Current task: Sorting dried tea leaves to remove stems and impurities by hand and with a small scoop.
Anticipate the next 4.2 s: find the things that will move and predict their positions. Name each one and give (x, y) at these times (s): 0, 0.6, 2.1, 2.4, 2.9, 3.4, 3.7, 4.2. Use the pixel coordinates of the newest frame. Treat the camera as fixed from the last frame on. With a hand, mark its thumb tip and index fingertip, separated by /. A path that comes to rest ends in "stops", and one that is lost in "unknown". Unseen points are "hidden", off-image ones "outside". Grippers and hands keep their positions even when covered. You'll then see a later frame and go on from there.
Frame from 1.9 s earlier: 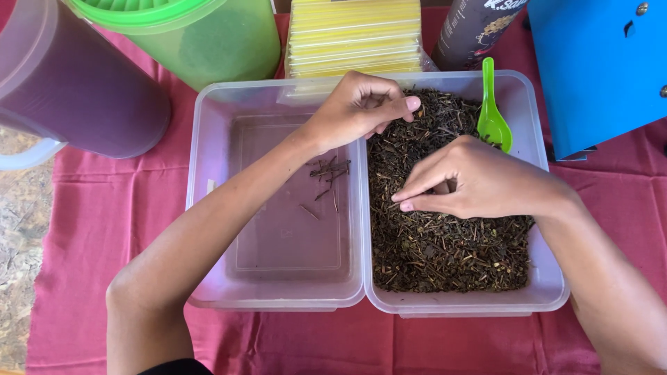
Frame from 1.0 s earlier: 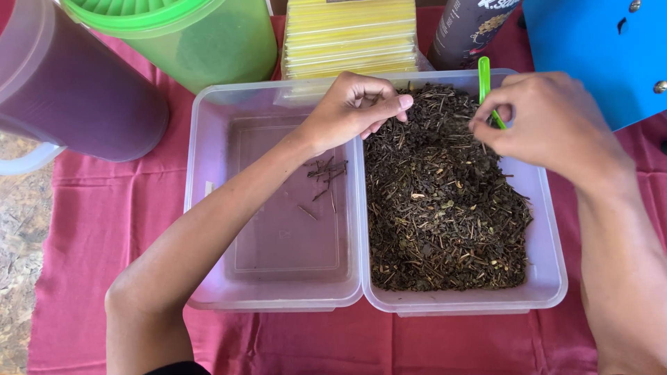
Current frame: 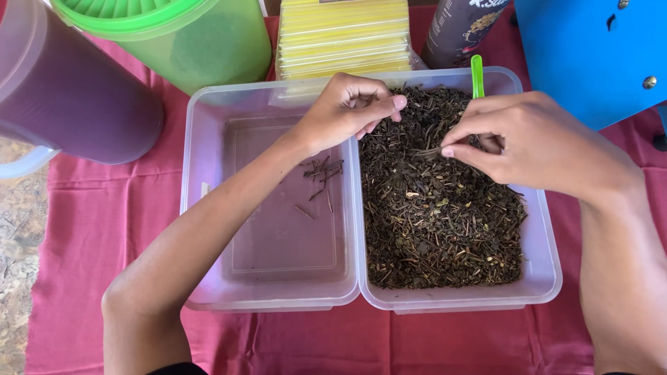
small green plastic scoop: (478, 90) (478, 90) (479, 73) (478, 74) (497, 78) (471, 79) (476, 76) (484, 87)
left hand: (404, 106)/(398, 125) (404, 107)/(398, 126) (402, 113)/(404, 112) (400, 112)/(402, 110) (402, 113)/(403, 111) stops
right hand: (447, 155)/(440, 148) (431, 185)/(440, 192) (467, 76)/(491, 85) (465, 86)/(482, 55) (486, 68)/(476, 60) (460, 87)/(463, 97) (462, 78)/(463, 92) (480, 73)/(476, 74)

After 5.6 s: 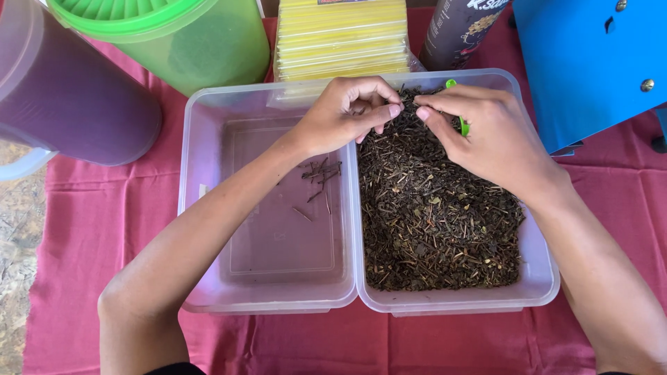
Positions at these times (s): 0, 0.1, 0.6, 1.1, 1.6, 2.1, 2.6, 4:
small bunch of tea stems: (401, 102) (401, 101) (400, 96) (398, 91) (398, 92) (398, 95) (400, 96) (406, 118)
left hand: (400, 113)/(400, 114) (399, 111)/(400, 111) (391, 106)/(405, 102) (389, 98)/(399, 94) (389, 99)/(399, 97) (390, 101)/(400, 97) (391, 102)/(403, 98) (397, 122)/(407, 112)
right hand: (420, 111)/(413, 101) (407, 139)/(404, 112) (421, 117)/(406, 105) (404, 158)/(395, 149) (433, 111)/(418, 92) (430, 109)/(418, 99) (423, 123)/(405, 108) (422, 127)/(413, 111)

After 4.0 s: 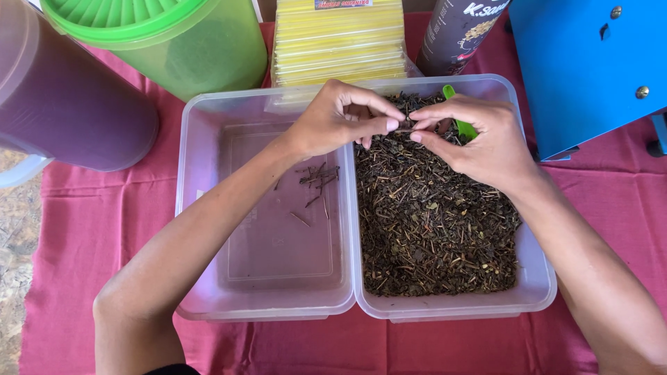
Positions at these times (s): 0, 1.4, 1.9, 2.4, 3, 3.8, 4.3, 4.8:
small bunch of tea stems: (403, 124) (404, 126) (397, 107) (396, 107) (393, 98) (392, 97) (400, 111) (399, 112)
thin brown tea stem: hidden hidden hidden hidden hidden (425, 113) (406, 119) hidden
left hand: (394, 128)/(403, 117) (408, 140)/(415, 125) (398, 127)/(406, 122) (397, 120)/(402, 113) (392, 115)/(396, 108) (393, 115)/(397, 107) (398, 124)/(402, 117) (395, 122)/(401, 122)
right hand: (419, 133)/(410, 117) (416, 131)/(409, 126) (440, 116)/(425, 104) (443, 96)/(434, 94) (426, 107)/(417, 94) (428, 129)/(427, 116) (411, 129)/(408, 124) (425, 118)/(420, 94)

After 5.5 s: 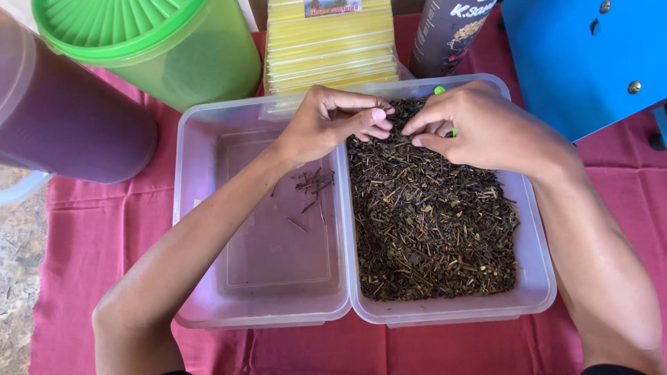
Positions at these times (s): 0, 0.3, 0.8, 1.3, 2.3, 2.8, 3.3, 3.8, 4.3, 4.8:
small bunch of tea stems: (385, 109) (381, 111) (379, 107) (386, 114) (389, 130) (393, 129) (396, 121) stops
thin brown tea stem: hidden hidden hidden hidden hidden hidden hidden (420, 102) (413, 114) (406, 127)
left hand: (379, 120)/(393, 108) (382, 120)/(394, 108) (383, 119)/(391, 108) (386, 129)/(393, 122) (390, 144)/(396, 136) (390, 140)/(402, 130) (388, 134)/(392, 132) (388, 133)/(392, 132) stops
right hand: (413, 142)/(404, 134) (428, 125)/(406, 114) (420, 145)/(404, 133) (425, 124)/(410, 96) (400, 125)/(392, 130) (400, 121)/(390, 129) (424, 113)/(411, 76) (420, 112)/(418, 104) (428, 124)/(429, 100) (418, 132)/(415, 125)

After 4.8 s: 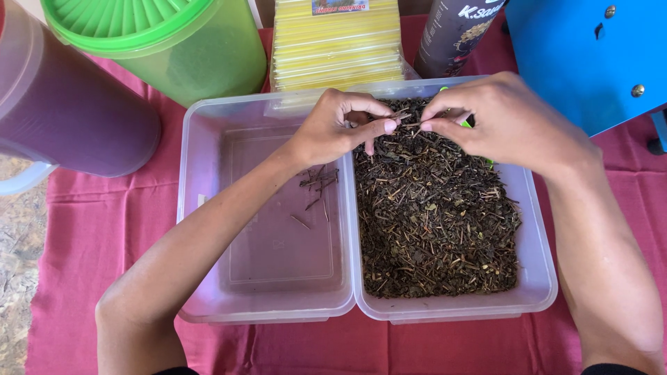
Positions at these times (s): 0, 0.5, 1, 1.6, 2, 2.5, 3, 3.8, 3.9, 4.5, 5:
right hand: (424, 130)/(421, 123) (407, 132)/(409, 123) (402, 133)/(406, 127) (405, 128)/(417, 119) (409, 122)/(418, 116) (437, 129)/(424, 120) (441, 107)/(428, 91) (413, 123)/(403, 113) (417, 117)/(407, 108) (466, 137)/(448, 124) (471, 147)/(454, 145)

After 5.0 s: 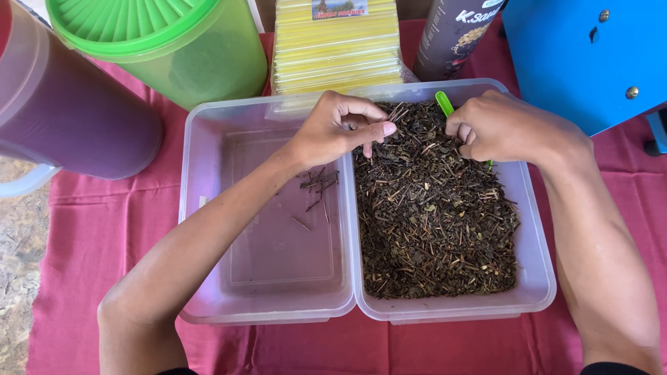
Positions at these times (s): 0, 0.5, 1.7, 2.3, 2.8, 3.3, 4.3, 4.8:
thin brown tea stem: hidden hidden hidden hidden (425, 131) (405, 126) hidden hidden
left hand: (394, 133)/(396, 133) (394, 132)/(397, 133) (394, 133)/(396, 134) (396, 132)/(395, 135) (395, 132)/(397, 134) (396, 134)/(397, 135) (396, 136)/(402, 129) (393, 137)/(401, 120)
right hand: (470, 149)/(454, 147) (443, 125)/(404, 114) (432, 128)/(406, 123) (435, 162)/(443, 153) (446, 132)/(433, 127) (417, 124)/(412, 118) (404, 125)/(391, 124) (403, 121)/(401, 124)

